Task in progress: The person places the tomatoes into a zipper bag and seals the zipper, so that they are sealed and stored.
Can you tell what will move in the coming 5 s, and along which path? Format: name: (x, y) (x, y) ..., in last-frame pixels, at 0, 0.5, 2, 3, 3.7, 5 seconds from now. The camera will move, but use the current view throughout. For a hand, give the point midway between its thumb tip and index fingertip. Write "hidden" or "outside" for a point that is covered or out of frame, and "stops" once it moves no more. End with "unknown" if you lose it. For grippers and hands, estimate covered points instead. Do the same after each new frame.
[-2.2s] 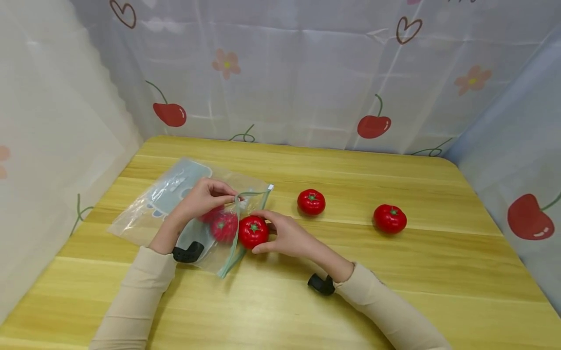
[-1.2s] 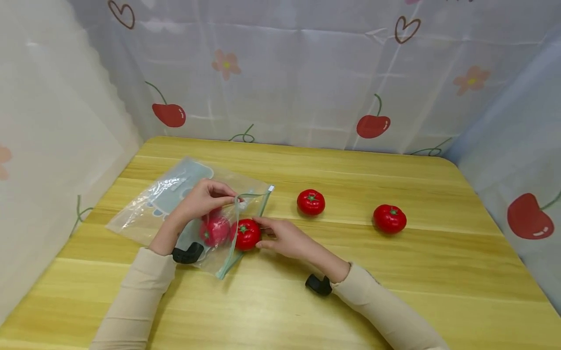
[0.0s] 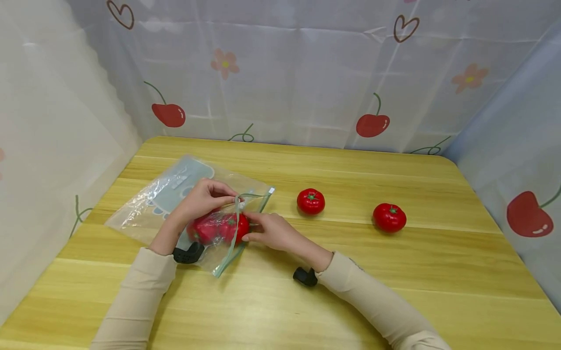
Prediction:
red tomato: (389, 217) (389, 217) (389, 217) (389, 218) (388, 217) (322, 224)
right hand: (244, 225) (240, 223) (363, 210) (400, 210) (388, 213) (321, 222)

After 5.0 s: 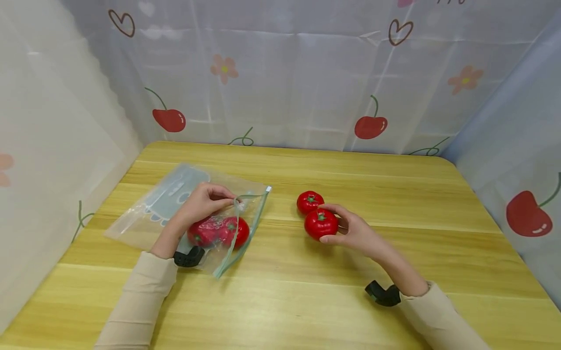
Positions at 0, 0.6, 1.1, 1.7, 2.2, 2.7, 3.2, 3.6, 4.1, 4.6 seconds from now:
red tomato: (321, 225) (274, 218) (258, 213) (256, 210) (256, 212) (251, 211) (242, 214) (235, 213) (228, 213) (230, 213)
right hand: (321, 223) (275, 216) (260, 210) (258, 209) (265, 210) (260, 209) (256, 213) (250, 216) (243, 215) (262, 210)

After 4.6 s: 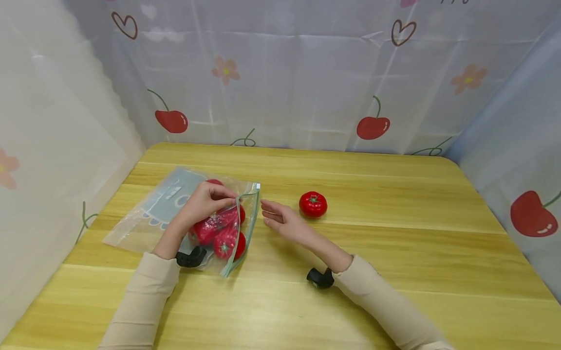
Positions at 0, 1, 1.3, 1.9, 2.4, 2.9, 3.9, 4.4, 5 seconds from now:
red tomato: (313, 204) (313, 204) (313, 204) (312, 204) (310, 205) (304, 209) (278, 216) (262, 223) (255, 224)
right hand: (264, 211) (325, 205) (319, 205) (316, 205) (313, 206) (308, 209) (282, 217) (265, 223) (257, 222)

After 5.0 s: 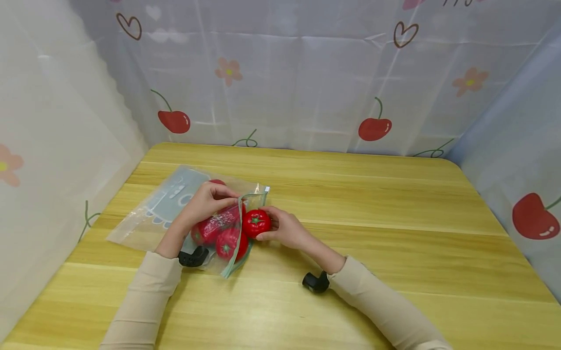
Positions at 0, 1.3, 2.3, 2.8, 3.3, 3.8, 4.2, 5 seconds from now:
clear zipper bag: (192, 218) (193, 219) (191, 219) (193, 221) (194, 222) (218, 232) (251, 245) (315, 197)
red tomato: (231, 245) (231, 245) (231, 245) (231, 245) (231, 245) (259, 245) (307, 243) (354, 209)
red tomato: (231, 213) (231, 213) (231, 213) (231, 213) (235, 216) (238, 220) (266, 241) (320, 247)
red tomato: (257, 224) (246, 219) (242, 219) (242, 219) (242, 219) (253, 217) (279, 227) (311, 214)
red tomato: (206, 231) (206, 231) (206, 231) (206, 231) (206, 231) (229, 242) (275, 255) (339, 230)
red tomato: (216, 186) (216, 186) (216, 186) (216, 186) (216, 186) (215, 204) (232, 229) (285, 231)
left hand: (241, 201) (242, 200) (242, 200) (246, 187) (266, 187) (258, 173) (251, 170) (240, 146)
right hand: (259, 222) (257, 218) (238, 279) (225, 284) (228, 282) (280, 276) (342, 252) (409, 154)

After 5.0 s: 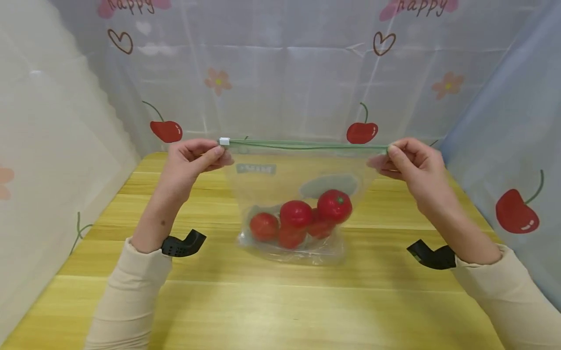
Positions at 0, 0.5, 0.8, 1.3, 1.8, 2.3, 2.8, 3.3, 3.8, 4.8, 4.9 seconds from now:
clear zipper bag: (300, 197) (297, 189) (299, 188) (294, 192) (296, 194) (295, 195) (286, 199) (280, 199) (273, 198) (276, 193) (273, 190)
red tomato: (334, 206) (316, 238) (313, 231) (310, 229) (310, 231) (310, 230) (306, 233) (303, 234) (295, 234) (292, 230) (291, 227)
red tomato: (292, 235) (292, 260) (289, 255) (288, 255) (289, 254) (288, 256) (288, 262) (284, 261) (276, 261) (272, 257) (272, 255)
red tomato: (296, 214) (280, 236) (280, 230) (279, 226) (279, 227) (278, 229) (275, 237) (271, 238) (263, 238) (261, 228) (260, 225)
red tomato: (321, 227) (326, 255) (325, 251) (326, 249) (327, 247) (327, 247) (325, 249) (322, 249) (314, 249) stops
red tomato: (264, 226) (261, 247) (260, 245) (259, 247) (258, 248) (257, 250) (255, 258) (252, 258) (244, 257) (243, 253) (243, 251)
left hand: (226, 150) (212, 126) (222, 121) (224, 129) (222, 140) (226, 145) (208, 147) (195, 144) (181, 140) (192, 124) (194, 122)
right hand: (387, 153) (398, 120) (388, 117) (315, 107) (219, 136) (226, 142) (269, 135) (304, 129) (358, 123) (328, 248) (327, 250)

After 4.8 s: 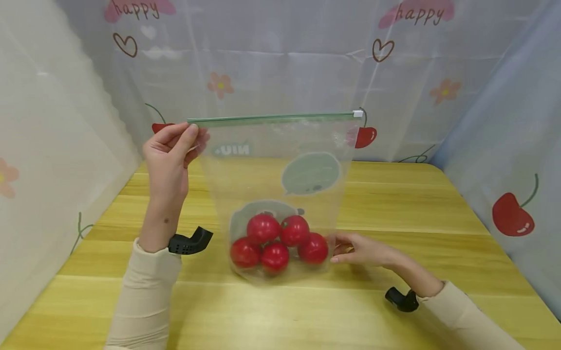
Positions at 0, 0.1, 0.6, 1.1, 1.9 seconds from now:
clear zipper bag: (278, 194) (275, 192) (264, 199) (270, 212) (283, 224)
red tomato: (294, 230) (292, 228) (279, 225) (287, 230) (298, 233)
red tomato: (274, 257) (274, 255) (266, 250) (276, 256) (288, 263)
red tomato: (263, 228) (262, 226) (251, 223) (259, 228) (272, 232)
red tomato: (313, 249) (312, 247) (298, 245) (307, 250) (319, 256)
red tomato: (245, 253) (245, 251) (237, 250) (249, 256) (260, 262)
left hand: (198, 128) (200, 125) (201, 135) (206, 161) (241, 235)
right hand: (328, 249) (327, 250) (318, 253) (333, 257) (342, 258)

